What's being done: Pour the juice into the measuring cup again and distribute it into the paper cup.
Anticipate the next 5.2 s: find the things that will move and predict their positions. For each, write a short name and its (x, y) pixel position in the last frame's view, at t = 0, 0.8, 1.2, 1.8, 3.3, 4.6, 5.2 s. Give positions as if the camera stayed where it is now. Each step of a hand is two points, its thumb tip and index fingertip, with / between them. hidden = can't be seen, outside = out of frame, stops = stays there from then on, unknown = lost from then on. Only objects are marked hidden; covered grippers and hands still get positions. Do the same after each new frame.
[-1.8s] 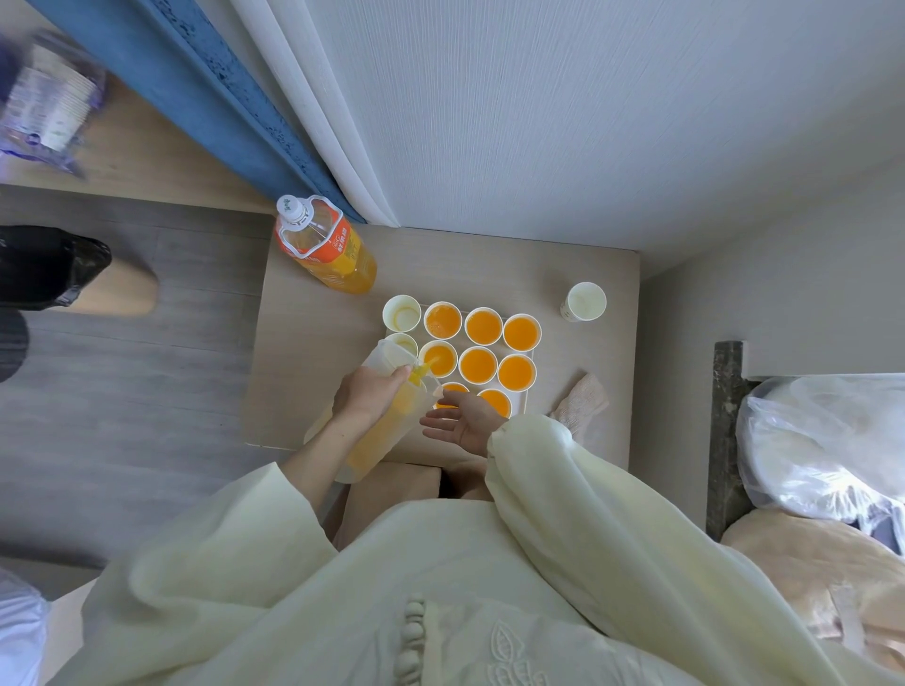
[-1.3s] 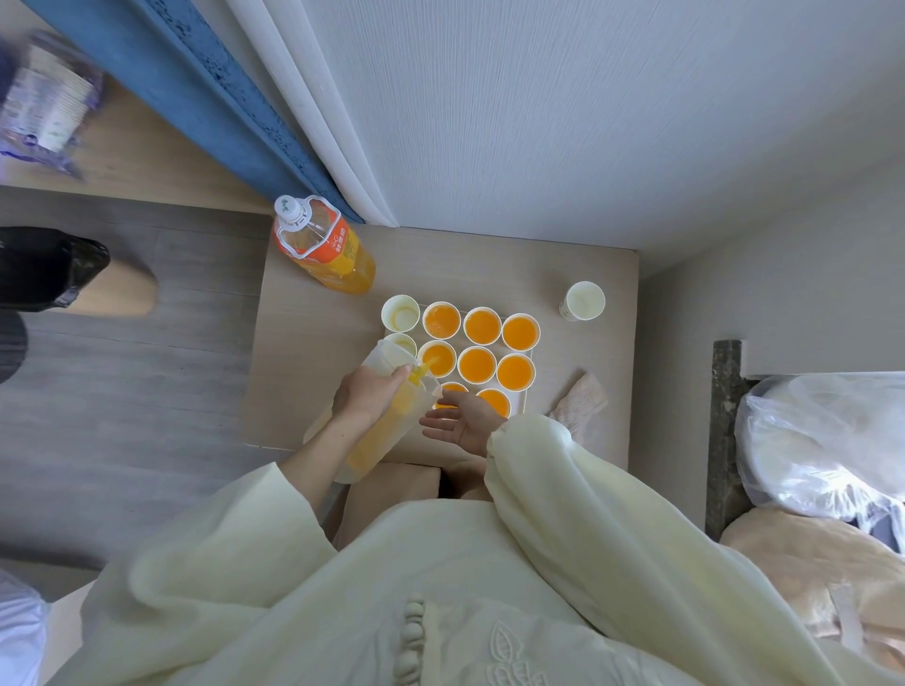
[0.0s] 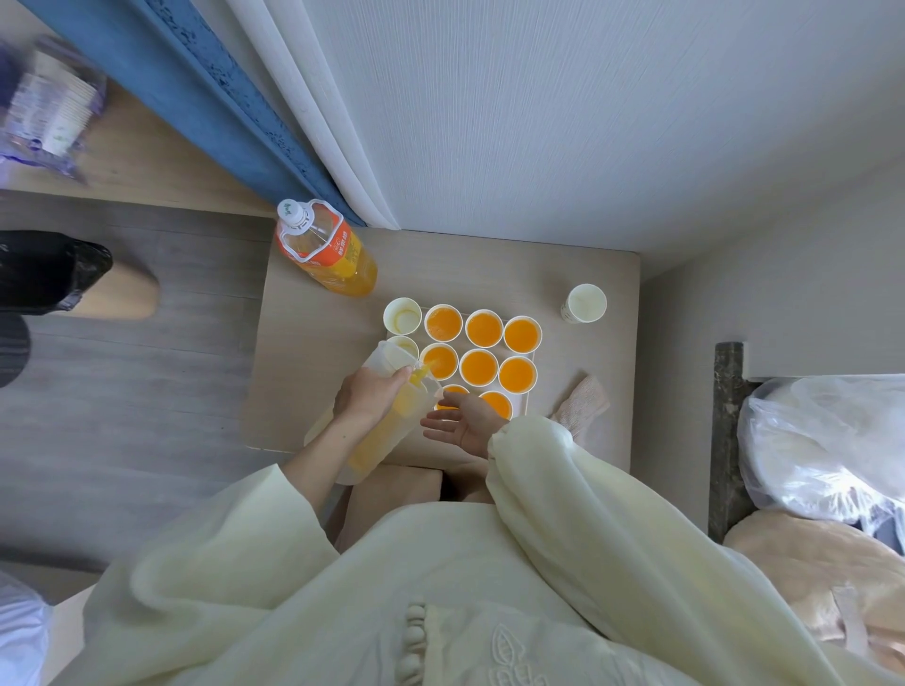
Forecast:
translucent plastic measuring cup: (375, 414) (374, 413) (375, 413) (372, 413) (374, 411) (339, 451) (340, 447)
left hand: (407, 364)/(386, 386) (407, 362)/(386, 383) (407, 362)/(386, 383) (406, 362)/(387, 383) (405, 365)/(387, 388) (361, 422)/(329, 458) (369, 417)/(354, 442)
right hand: (436, 396)/(432, 402) (436, 395)/(432, 401) (436, 395)/(430, 400) (435, 396)/(430, 401) (435, 395)/(433, 399) (404, 429)/(406, 439) (404, 432)/(408, 441)

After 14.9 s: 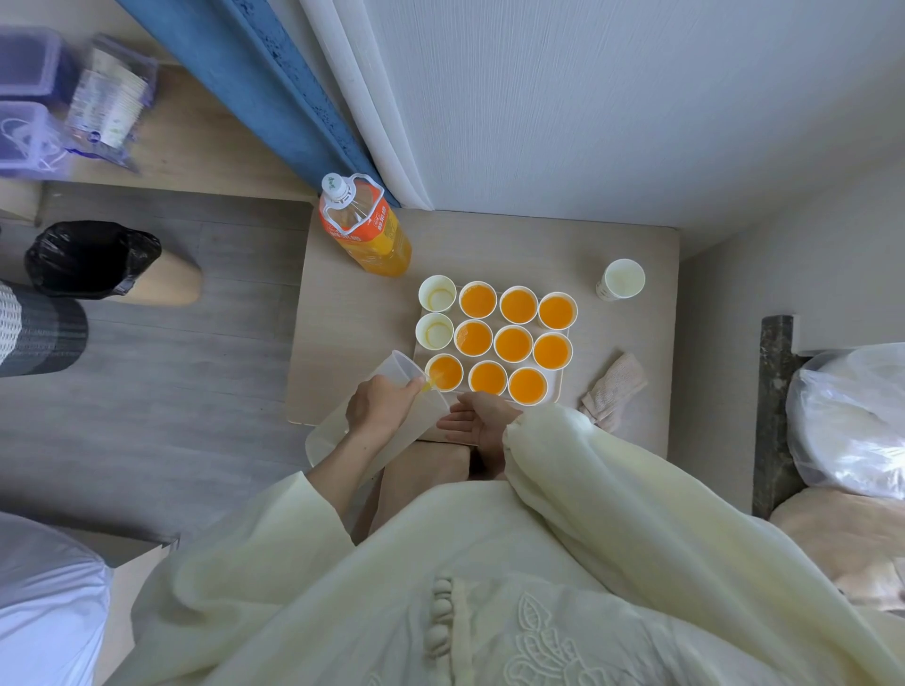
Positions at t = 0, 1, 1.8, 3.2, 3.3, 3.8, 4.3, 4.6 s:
translucent plastic measuring cup: (378, 416) (377, 416) (377, 413) (381, 409) (380, 405) (373, 370) (377, 354) (374, 350)
left hand: (420, 373)/(394, 391) (419, 374)/(393, 396) (418, 371)/(394, 393) (403, 383)/(386, 410) (401, 380)/(385, 407) (412, 337)/(393, 362) (421, 319)/(398, 338) (425, 313)/(399, 329)
right hand: (452, 402)/(446, 413) (449, 401)/(445, 411) (451, 398)/(445, 409) (451, 393)/(446, 402) (453, 390)/(446, 400) (449, 376)/(444, 378) (449, 364)/(444, 366) (449, 361)/(444, 364)

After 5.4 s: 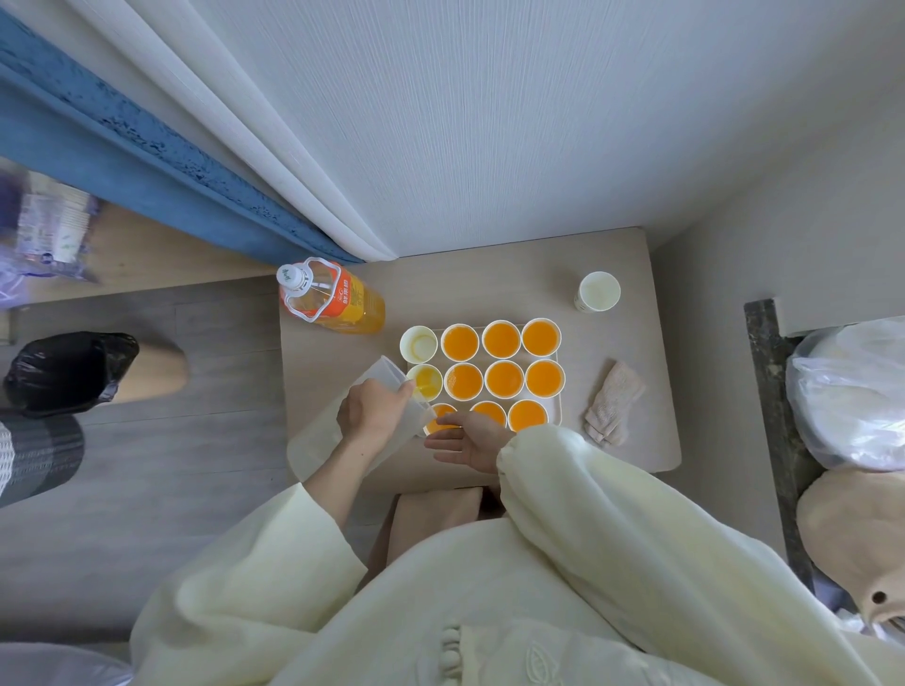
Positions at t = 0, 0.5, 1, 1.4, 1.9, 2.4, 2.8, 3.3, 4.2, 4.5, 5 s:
translucent plastic measuring cup: (361, 423) (357, 414) (357, 404) (359, 418) (379, 428) (414, 307) (441, 248) (398, 254) stops
large orange juice bottle: (335, 298) (335, 298) (335, 298) (335, 298) (335, 298) (335, 298) (335, 298) (335, 298) (326, 301) (335, 301) (355, 294)
left hand: (409, 378)/(383, 398) (416, 372)/(386, 391) (428, 364)/(396, 377) (400, 382)/(378, 405) (361, 424)/(355, 449) (393, 315)/(384, 343) (417, 298)/(409, 290) (371, 335)/(368, 333) (291, 325)/(292, 311) (318, 295)/(290, 279) (339, 303)/(301, 260)
right hand: (437, 419)/(434, 422) (436, 419)/(435, 421) (438, 418)/(435, 420) (440, 417)/(436, 420) (423, 407)/(428, 420) (460, 327)/(453, 327) (468, 291)/(465, 289) (462, 295)/(462, 295) (272, 278)/(292, 259) (294, 282)/(293, 267) (296, 283)/(300, 259)

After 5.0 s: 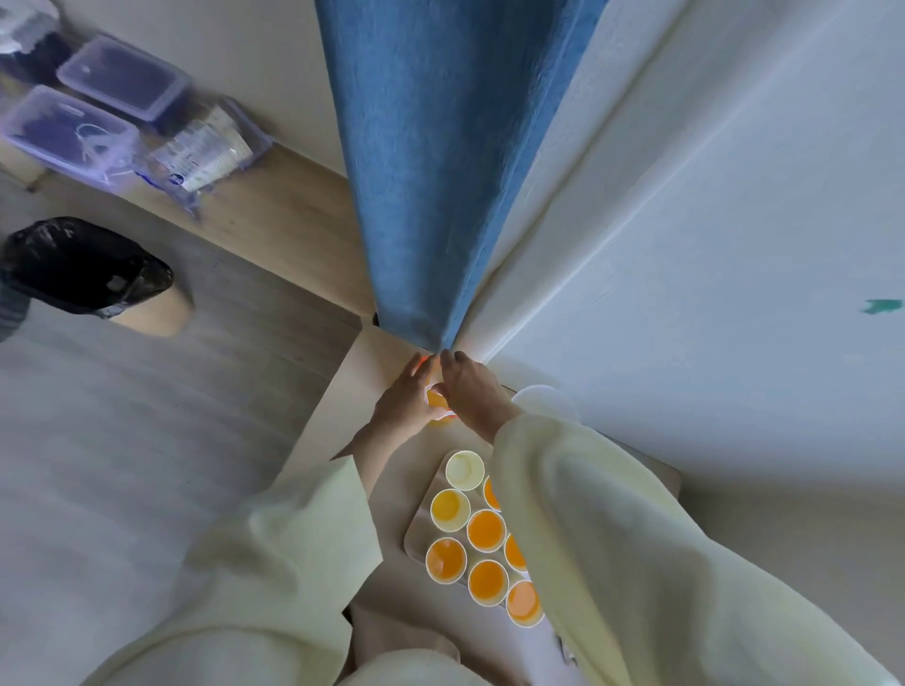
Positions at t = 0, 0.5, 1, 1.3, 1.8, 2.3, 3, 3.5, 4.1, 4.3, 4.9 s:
large orange juice bottle: (438, 392) (435, 393) (435, 394) (444, 391) (438, 391) (430, 404) (412, 432) (429, 419) (417, 447) stops
white bottle cap: hidden hidden hidden hidden hidden (410, 381) (385, 367) (427, 388) (478, 412) (494, 415) (517, 426)
left hand: (451, 413)/(438, 354) (446, 398)/(434, 349) (440, 407)/(433, 355) (438, 407)/(436, 352) (425, 402)/(404, 363) (388, 431)/(377, 417) (352, 446)/(371, 461) (360, 456)/(394, 461) (358, 461)/(371, 470) (366, 458)/(369, 470) (375, 456)/(360, 477)
right hand: (436, 380)/(448, 361) (437, 381)/(436, 352) (440, 378)/(440, 349) (480, 400)/(462, 366) (433, 454)/(443, 426) (414, 376)/(411, 393) (372, 338)/(393, 373) (414, 338)/(450, 408) (466, 400)/(479, 411) (487, 404)/(495, 417) (512, 416)/(508, 428)

